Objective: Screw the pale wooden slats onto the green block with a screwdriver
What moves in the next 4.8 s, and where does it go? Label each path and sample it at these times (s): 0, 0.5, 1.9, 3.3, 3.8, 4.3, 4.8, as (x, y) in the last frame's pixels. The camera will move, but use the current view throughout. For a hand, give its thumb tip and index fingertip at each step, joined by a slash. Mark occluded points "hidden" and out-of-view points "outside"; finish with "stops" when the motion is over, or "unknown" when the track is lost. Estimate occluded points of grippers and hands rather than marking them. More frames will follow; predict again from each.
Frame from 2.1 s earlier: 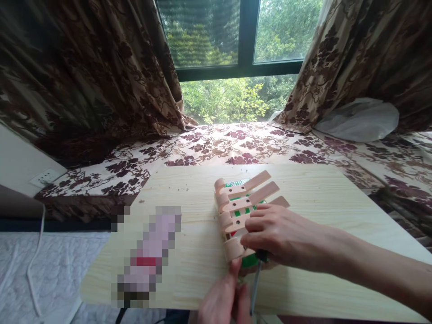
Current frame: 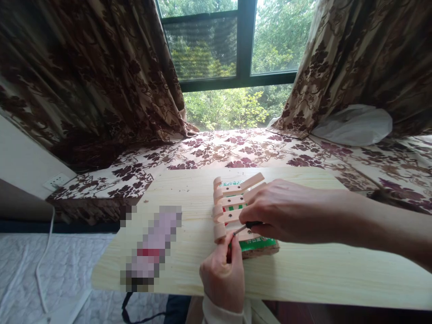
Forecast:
black-handled screwdriver: (248, 225) (238, 223) (261, 217) (292, 220) (271, 202) (258, 197) (245, 196)
wooden slat assembly with green block: (239, 214) (242, 234) (243, 216) (243, 216) (240, 214) stops
small dark screw: (234, 235) (232, 232) (232, 237) (223, 235) (208, 231) (211, 231) (219, 222)
left hand: (233, 237)/(234, 232) (233, 235)/(230, 230) (232, 238)/(233, 234) (225, 242)/(223, 235) (211, 236)/(212, 231) (212, 237)/(214, 228) (221, 229)/(222, 223)
right hand: (254, 225)/(265, 231) (246, 219)/(253, 226) (277, 217)/(276, 219) (299, 226)/(282, 213) (276, 207)/(262, 198) (265, 198)/(256, 196) (253, 195)/(247, 197)

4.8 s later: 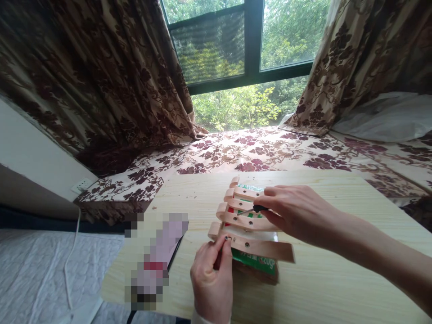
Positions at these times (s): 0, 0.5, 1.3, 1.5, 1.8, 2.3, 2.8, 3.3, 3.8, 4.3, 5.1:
black-handled screwdriver: (256, 209) (245, 224) (220, 216) (226, 216) (230, 215) (229, 225) (238, 223) (235, 221) (234, 223) (237, 224) (234, 221)
wooden slat assembly with green block: (250, 228) (250, 237) (248, 243) (248, 242) (249, 242) (249, 241) (256, 237) stops
left hand: (229, 247)/(230, 239) (229, 242)/(230, 238) (226, 242)/(229, 240) (229, 242)/(229, 238) (230, 242)/(232, 238) (230, 242)/(231, 236) (235, 243)/(235, 237) stops
right hand: (266, 209)/(259, 210) (256, 225)/(257, 229) (217, 223)/(214, 219) (220, 220)/(223, 217) (225, 221)/(221, 216) (222, 216)/(236, 216) (234, 217)/(238, 217) (230, 218)/(232, 215) (226, 221)/(238, 222) (231, 220)/(238, 217) (232, 219)/(232, 216)

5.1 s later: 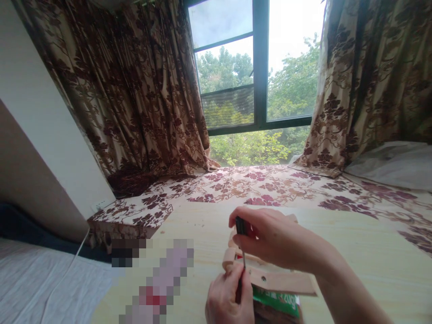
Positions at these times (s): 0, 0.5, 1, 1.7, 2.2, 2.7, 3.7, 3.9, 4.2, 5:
black-handled screwdriver: (242, 238) (242, 240) (237, 238) (244, 242) (241, 238) (242, 237) (243, 241) (242, 243) (247, 248) (235, 255)
right hand: (239, 236)/(240, 234) (238, 236)/(239, 234) (238, 245)/(242, 243) (237, 230)/(246, 232) (237, 239)/(244, 238) (239, 243)/(246, 240) (240, 242)/(240, 243) (235, 234)/(245, 237) (255, 247)/(249, 251) (242, 246)/(245, 250)

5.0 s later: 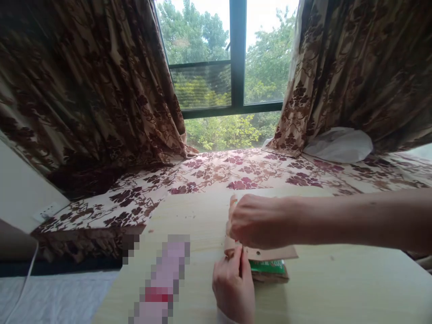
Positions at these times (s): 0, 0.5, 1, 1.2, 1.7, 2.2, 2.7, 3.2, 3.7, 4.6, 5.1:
black-handled screwdriver: (242, 246) (245, 241) (246, 241) (245, 237) (246, 240) (245, 240) (245, 239) (243, 239) (242, 239) (239, 236) (239, 235)
right hand: (247, 237)/(249, 240) (251, 234)/(257, 234) (253, 235)/(256, 238) (251, 240)/(251, 237) (252, 236)/(253, 237) (250, 234)/(251, 238) (253, 234)/(252, 238) (251, 232)/(249, 238) (249, 236)/(247, 237) stops

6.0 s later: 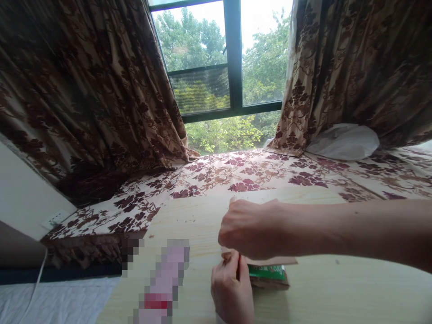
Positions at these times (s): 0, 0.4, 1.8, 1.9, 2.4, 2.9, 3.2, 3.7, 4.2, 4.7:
black-handled screwdriver: (238, 245) (239, 248) (235, 235) (236, 236) (238, 236) (236, 236) (237, 237) (241, 235) (237, 231) (240, 233)
wooden slat assembly with green block: (260, 265) (260, 261) (260, 256) stops
right hand: (248, 243)/(246, 249) (247, 239)/(248, 244) (239, 239)/(241, 234) (241, 237)/(241, 235) (242, 237)/(239, 234) (234, 240)/(240, 233) (240, 243)/(239, 239) (245, 237)/(244, 234) (240, 237)/(237, 230) (244, 237)/(244, 233)

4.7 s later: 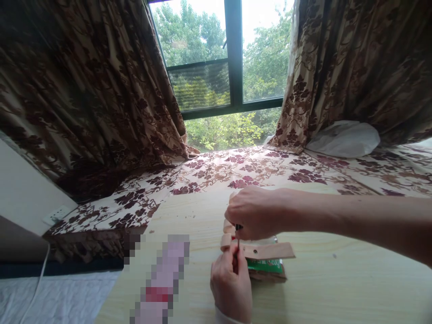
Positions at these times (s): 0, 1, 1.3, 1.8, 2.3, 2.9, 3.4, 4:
black-handled screwdriver: (238, 228) (240, 229) (238, 245) (239, 245) (238, 241) (237, 236) (236, 232) (236, 226)
wooden slat assembly with green block: (258, 248) (258, 249) (257, 252) (257, 253) (258, 258) (257, 252) (256, 251) (256, 248)
right hand: (242, 231)/(242, 227) (241, 232)/(244, 229) (230, 234)/(233, 234) (241, 234)/(243, 236) (245, 234)/(242, 240) (244, 235)/(242, 237) (240, 236)/(243, 234) (237, 234)/(238, 229)

